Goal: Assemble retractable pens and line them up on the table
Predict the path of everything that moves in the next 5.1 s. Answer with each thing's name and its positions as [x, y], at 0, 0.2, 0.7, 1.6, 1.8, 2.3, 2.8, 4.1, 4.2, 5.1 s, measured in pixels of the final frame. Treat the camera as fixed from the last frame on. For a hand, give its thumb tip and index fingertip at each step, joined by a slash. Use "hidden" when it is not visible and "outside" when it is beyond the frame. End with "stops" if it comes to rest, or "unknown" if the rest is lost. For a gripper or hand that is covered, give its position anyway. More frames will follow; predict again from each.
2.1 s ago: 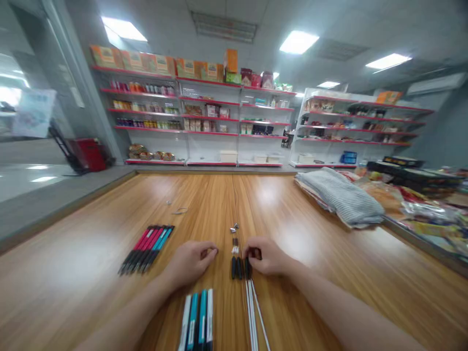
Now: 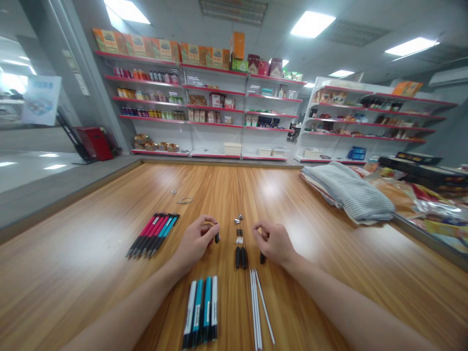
black pen grip section: [216, 236] [215, 238] [215, 239] [212, 246] stops
white pen barrel: [214, 306] [214, 306] [214, 306] [220, 312] [220, 312] [224, 278] [231, 243] [218, 225] [218, 224] [212, 220]
white ink refill: [265, 306] [265, 306] [265, 306] [265, 306] [265, 306] [265, 306] [265, 306] [254, 304] [252, 304] [236, 306]
left hand: [220, 226]/[218, 227] [220, 227]/[220, 227] [222, 228]/[222, 227] [226, 237]/[226, 236] [222, 238]/[222, 239] [223, 238]/[222, 238] [223, 247]/[235, 237] [219, 229]/[222, 231] [219, 229]/[221, 230] [215, 224]/[216, 230]
right hand: [256, 233]/[255, 234] [258, 241]/[257, 235] [244, 256]/[239, 255] [227, 311]/[221, 302] [226, 310]/[222, 300] [232, 275]/[231, 275] [240, 248]/[236, 246] [266, 283]/[254, 286] [270, 287]/[258, 293] [263, 291]/[259, 297]

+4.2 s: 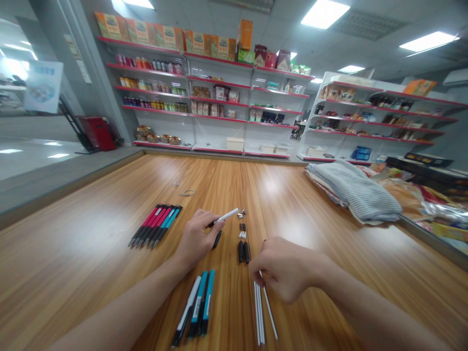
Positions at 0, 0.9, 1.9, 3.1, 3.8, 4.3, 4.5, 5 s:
white ink refill: [268, 304] [253, 304] [250, 233] [246, 255] [245, 255] [248, 253] [249, 251] [260, 223]
left hand: [224, 222]/[226, 223] [220, 217]/[220, 223] [222, 219]/[223, 214] [224, 223]/[230, 220] [224, 224]/[230, 222] [223, 225]/[230, 221] [223, 225]/[231, 222] [220, 222]/[225, 223]
right hand: [276, 283]/[264, 289] [270, 288]/[265, 293] [255, 238]/[247, 232] [251, 265]/[240, 256] [251, 265]/[239, 256] [252, 261]/[240, 249] [253, 257]/[242, 245] [264, 226]/[257, 228]

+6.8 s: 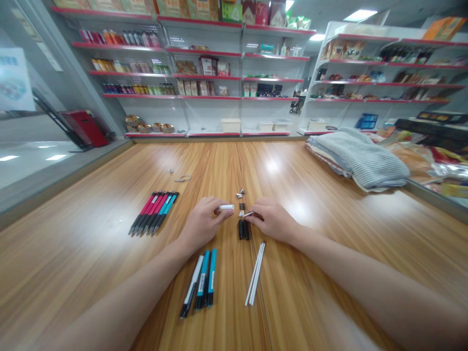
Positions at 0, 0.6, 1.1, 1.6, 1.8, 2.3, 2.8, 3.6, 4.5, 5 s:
white pen barrel: [224, 208] [225, 209] [231, 216] [232, 217] [235, 224] [232, 215] [235, 218] stops
white ink refill: [249, 214] [250, 211] [250, 212] [250, 209] [252, 213] [261, 230] [256, 227] [272, 220] [267, 226] [267, 227]
left hand: [232, 210]/[230, 210] [234, 213]/[233, 208] [239, 220]/[238, 211] [240, 223]/[240, 214] [242, 230]/[246, 215] [237, 219]/[240, 213] [237, 221]/[243, 214] [235, 221]/[239, 218] stops
right hand: [248, 218]/[252, 220] [249, 216]/[253, 220] [249, 213]/[249, 214] [256, 209]/[242, 202] [255, 214]/[243, 209] [250, 224]/[244, 222] [249, 221]/[243, 221] [262, 220]/[251, 217] [256, 229]/[250, 227] [258, 229]/[243, 223]

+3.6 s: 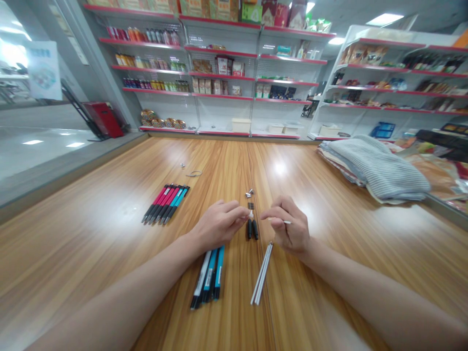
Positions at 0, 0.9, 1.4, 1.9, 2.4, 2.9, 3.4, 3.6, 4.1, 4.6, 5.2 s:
white ink refill: [284, 222] [279, 228] [279, 229] [277, 228] [280, 228] [277, 230] [273, 225] [266, 222] [257, 216] [212, 176] [245, 206]
left hand: [245, 220]/[249, 218] [244, 219]/[248, 218] [243, 219]/[248, 218] [243, 217]/[247, 217] [244, 218]/[249, 216] [247, 223]/[249, 220] [247, 224]/[245, 223] [247, 224]/[246, 223] [247, 220]/[245, 220] [212, 185]/[221, 189] [238, 213]/[237, 217]
right hand: [275, 221]/[262, 217] [268, 230]/[261, 227] [270, 230]/[254, 222] [266, 228]/[252, 220] [268, 228]/[255, 222] [262, 229]/[251, 224] [260, 225]/[245, 208] [259, 228]/[247, 204] [253, 230]/[248, 199] [259, 215]/[254, 198] [256, 218]/[257, 197]

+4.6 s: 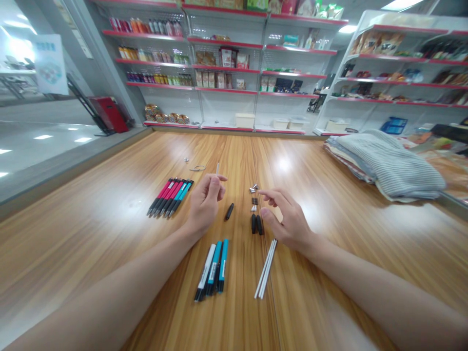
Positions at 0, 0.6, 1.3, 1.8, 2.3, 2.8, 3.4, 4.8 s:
white ink refill: [217, 170] [250, 200] [254, 211] [249, 200] [244, 190] [238, 193] [240, 192] [248, 199]
black pen grip section: [260, 225] [260, 225] [260, 225] [260, 225] [260, 225] [260, 225] [259, 223] [265, 204]
left hand: [217, 179]/[226, 183] [243, 207]/[242, 212] [247, 218]/[248, 215] [250, 217]/[255, 210] [237, 198]/[235, 200] [235, 199]/[230, 201] [237, 197]/[233, 204] [241, 206]/[237, 214]
right hand: [265, 210]/[260, 193] [262, 212]/[263, 192] [262, 213]/[263, 214] [263, 212]/[265, 217] [261, 212]/[261, 204] [265, 212]/[259, 208] [263, 223]/[255, 209] [273, 205]/[273, 201]

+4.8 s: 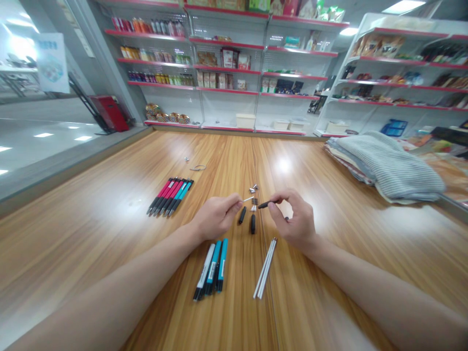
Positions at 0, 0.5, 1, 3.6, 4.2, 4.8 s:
white ink refill: [248, 199] [249, 208] hidden hidden hidden hidden
black pen grip section: [265, 204] [264, 204] [257, 208] [249, 203] [250, 209] [250, 212]
left hand: [241, 206]/[237, 214] [243, 213]/[241, 217] [245, 213]/[243, 215] [239, 209]/[239, 211] [248, 216]/[250, 204] [252, 220]/[247, 206]
right hand: [273, 206]/[273, 201] [274, 207]/[268, 203] [266, 211]/[262, 205] [274, 338]/[253, 324] [263, 212]/[258, 209] [259, 215]/[257, 211]

